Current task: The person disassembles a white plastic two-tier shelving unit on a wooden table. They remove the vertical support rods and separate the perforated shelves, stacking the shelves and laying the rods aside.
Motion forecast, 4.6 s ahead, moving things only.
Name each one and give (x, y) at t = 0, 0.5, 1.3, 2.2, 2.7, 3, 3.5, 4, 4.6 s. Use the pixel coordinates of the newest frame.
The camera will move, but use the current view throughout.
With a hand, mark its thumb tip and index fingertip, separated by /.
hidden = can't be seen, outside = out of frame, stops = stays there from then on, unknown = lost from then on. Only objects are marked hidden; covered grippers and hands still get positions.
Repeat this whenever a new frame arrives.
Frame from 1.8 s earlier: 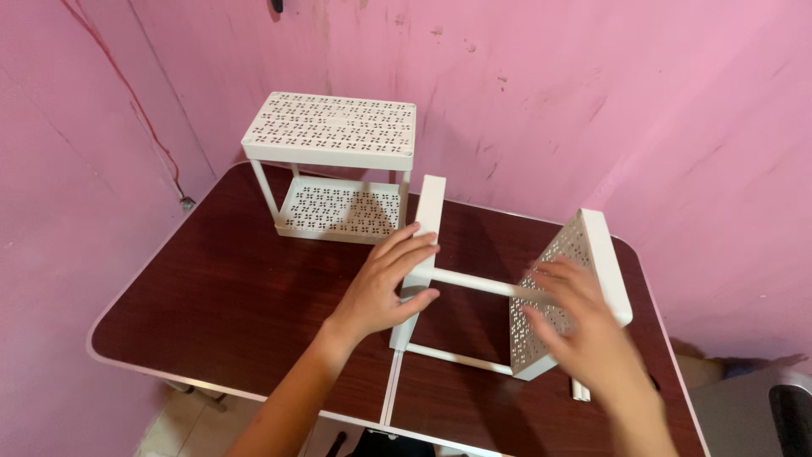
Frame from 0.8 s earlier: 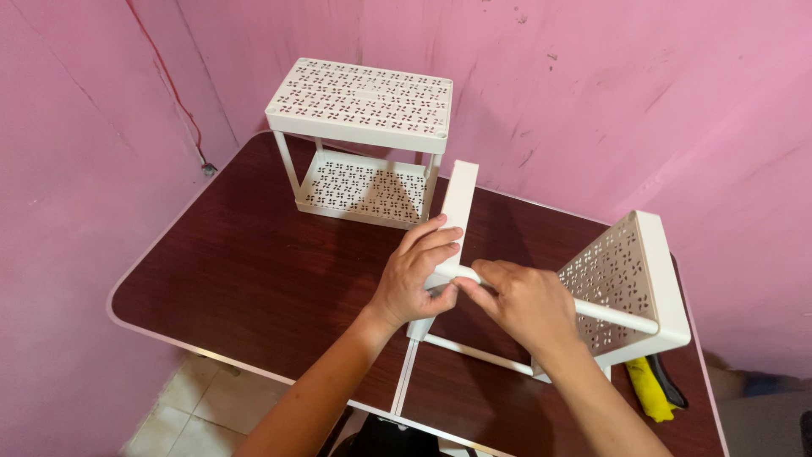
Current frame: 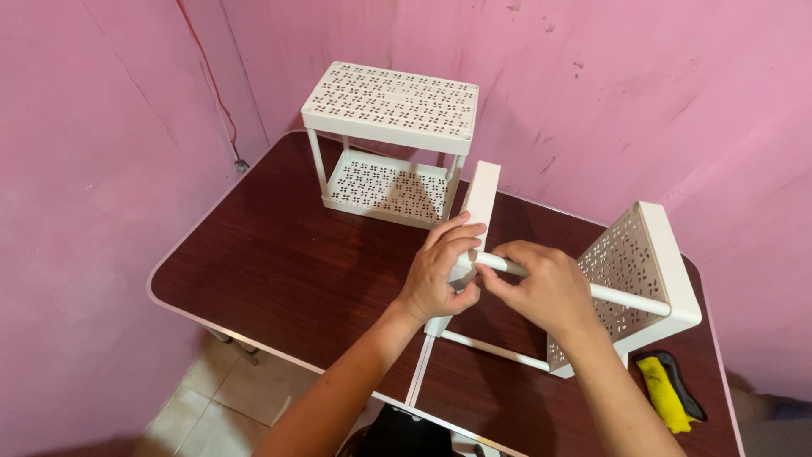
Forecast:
white perforated shelf tray: (467, 244) (469, 256) (423, 233) stops
white perforated shelf tray: (628, 286) (641, 308) (643, 296) (626, 293) (575, 275) stops
white plastic support rod: (571, 283) (578, 301) (576, 302) (563, 325) (543, 356) (599, 413) (661, 399) (661, 346) (687, 330)
left hand: (475, 277)/(478, 244) (517, 284)/(510, 240) (678, 337)/(655, 330) (629, 323)/(616, 314) (549, 331)/(559, 313) (594, 383)/(605, 361) (606, 390)/(609, 369) (611, 368)/(603, 349) (617, 374)/(607, 345)
right hand: (481, 269)/(495, 258) (648, 338)/(666, 304) (654, 343)/(690, 316) (639, 329)/(672, 305) (580, 309)/(615, 276) (588, 399)/(595, 373) (599, 428)/(602, 416) (616, 410)/(631, 397) (613, 411)/(625, 400)

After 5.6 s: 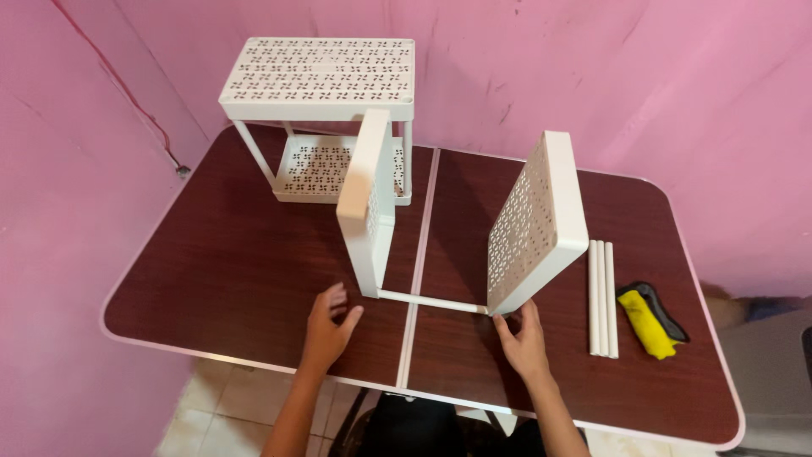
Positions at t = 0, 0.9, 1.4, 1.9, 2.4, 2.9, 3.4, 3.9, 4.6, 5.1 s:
white perforated shelf tray: (369, 203) (412, 222) (407, 282) (388, 249) (384, 246) stops
white perforated shelf tray: (533, 226) (579, 235) (574, 308) (570, 275) (554, 275) (547, 285) stops
white plastic support rod: (433, 302) (488, 344) (517, 288) (506, 189) (476, 168) (492, 178) stops
left hand: (357, 309)/(342, 287) (399, 318)/(388, 282) (413, 298)/(391, 245) (408, 209)/(398, 177) (404, 180)/(389, 179) (411, 179)/(398, 147) (405, 175)/(400, 148) (410, 174)/(401, 144) (407, 173)/(403, 148) (408, 171)/(405, 150)
right hand: (497, 312)/(513, 291) (579, 334)/(580, 310) (619, 322)/(619, 296) (605, 205)/(598, 205) (517, 176)/(543, 138) (419, 175)/(416, 163) (415, 175)/(413, 156) (419, 175)/(420, 155) stops

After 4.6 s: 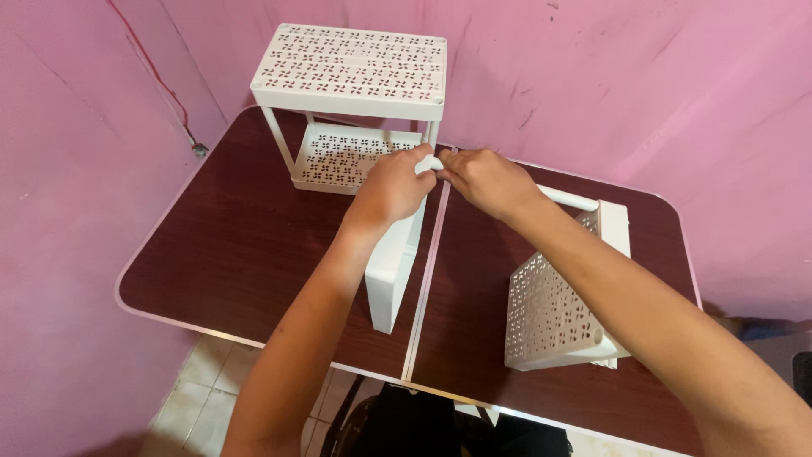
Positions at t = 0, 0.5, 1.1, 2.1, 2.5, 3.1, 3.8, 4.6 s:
white perforated shelf tray: (396, 251) (395, 253) (390, 247) (370, 241) (372, 239) (384, 283) (425, 286) (495, 287)
white perforated shelf tray: (561, 298) (561, 298) (561, 298) (561, 298) (557, 300) (526, 293) (594, 320) (672, 391)
white plastic support rod: (523, 185) (520, 188) (519, 189) (517, 189) (514, 178) (432, 219) (566, 225) outside
left hand: (430, 177)/(427, 151) (431, 174)/(430, 153) (428, 174)/(429, 150) (404, 169)/(407, 140) (358, 168)/(360, 142) (310, 245)/(308, 229) (352, 281)/(345, 269) (426, 283)/(419, 284)
right hand: (442, 176)/(449, 166) (441, 176)/(447, 162) (438, 176)/(445, 158) (439, 174)/(447, 171) (448, 172)/(445, 146) (510, 251)/(519, 199) (668, 271)/(672, 248) outside

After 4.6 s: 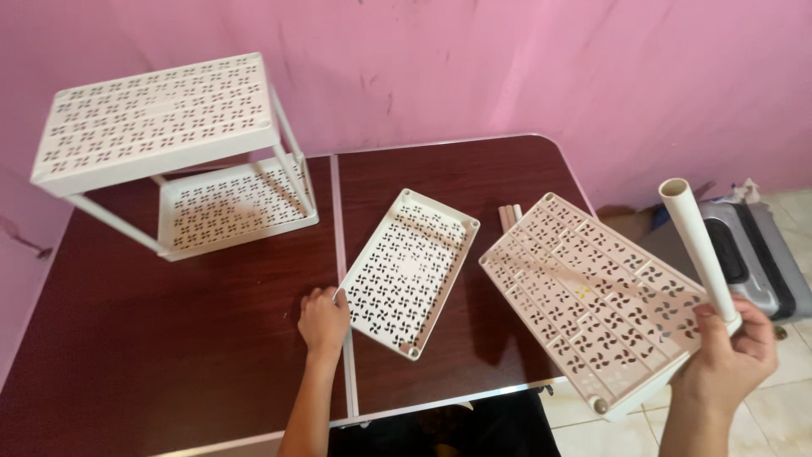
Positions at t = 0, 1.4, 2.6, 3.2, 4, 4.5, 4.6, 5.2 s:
white perforated shelf tray: (409, 270) (424, 187) (415, 168) stops
white perforated shelf tray: (594, 298) (531, 305) (429, 293) (408, 293) (410, 304) (317, 283) (291, 282) (313, 298)
white plastic support rod: (700, 251) (605, 287) (304, 216) (279, 215) (233, 225) (203, 322) (199, 337) (230, 376)
left hand: (341, 292)/(337, 294) (381, 235)/(389, 227) (397, 223)/(414, 193) (383, 219)/(383, 209) (328, 198)/(306, 208) (244, 266)/(250, 274) (243, 285)/(247, 276) (288, 355)/(289, 341)
right hand: (702, 310)/(725, 312) (622, 305)/(632, 300) (420, 225)/(422, 196) (391, 236)/(396, 187) (379, 240)/(373, 199) (316, 322)/(280, 299) (311, 348)/(280, 342) (365, 374)/(345, 384)

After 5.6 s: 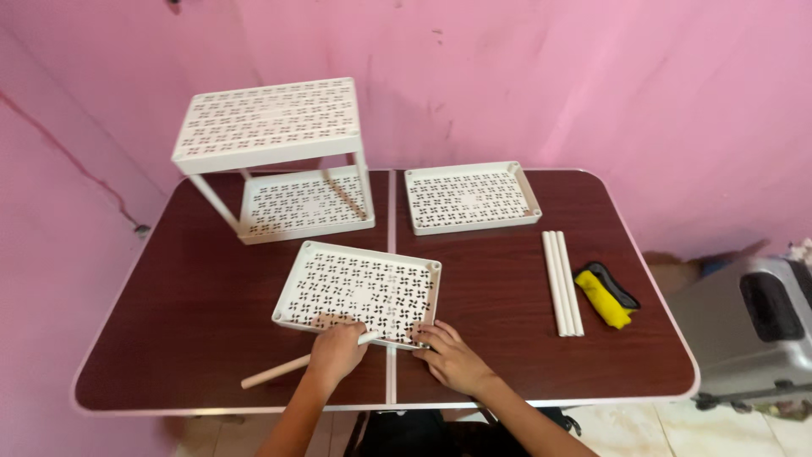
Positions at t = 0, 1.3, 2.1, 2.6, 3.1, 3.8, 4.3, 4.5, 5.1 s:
white perforated shelf tray: (359, 293) (359, 294) (359, 294) (354, 286) (359, 295) (457, 271) (480, 191) (474, 185) (474, 185)
white plastic support rod: (310, 361) (556, 289) (545, 283) stops
left hand: (367, 342)/(364, 335) (552, 296)/(544, 269) (424, 305)/(427, 295) (283, 302)/(266, 285) (278, 314)/(272, 311) (381, 297)/(374, 284) (421, 223)/(416, 217) stops
right hand: (427, 364)/(415, 354) (553, 337)/(567, 313) (540, 332)/(548, 312) (423, 321)/(431, 294) (420, 331)/(433, 306) (536, 321)/(543, 304) (553, 221)/(556, 215) (544, 209)/(548, 202) (543, 212)/(546, 206)

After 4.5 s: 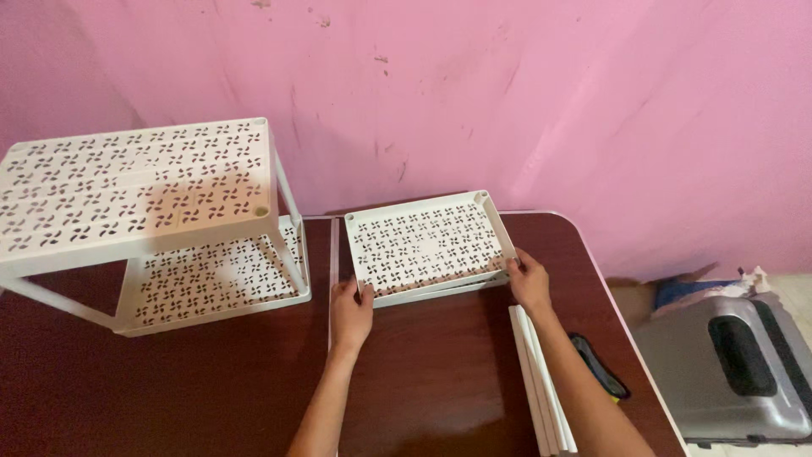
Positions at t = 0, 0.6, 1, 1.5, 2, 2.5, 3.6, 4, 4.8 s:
white perforated shelf tray: (434, 287) (434, 287) (453, 289) (492, 291) (479, 330) stops
white perforated shelf tray: (429, 245) (429, 248) (450, 248) (489, 250) (475, 267) stops
assembled white two-tier rack: (159, 228) (159, 228) (159, 228) (159, 228) (159, 228) (159, 228) (233, 315) (348, 359) (363, 355)
left hand: (370, 285)/(361, 276) (371, 282)/(361, 275) (390, 272)/(382, 269) (429, 268)/(419, 261) (378, 300)/(373, 285) (188, 349)/(191, 338) (85, 360)/(122, 345) (213, 381)/(231, 367) (284, 397)/(278, 384)
right hand: (510, 259)/(514, 248) (510, 261)/(512, 252) (531, 266)/(533, 258) (570, 269)/(570, 269) (543, 279)/(555, 267) (357, 302)/(354, 280) (396, 299)/(381, 297) (502, 367)/(477, 346) (475, 404)/(520, 341)

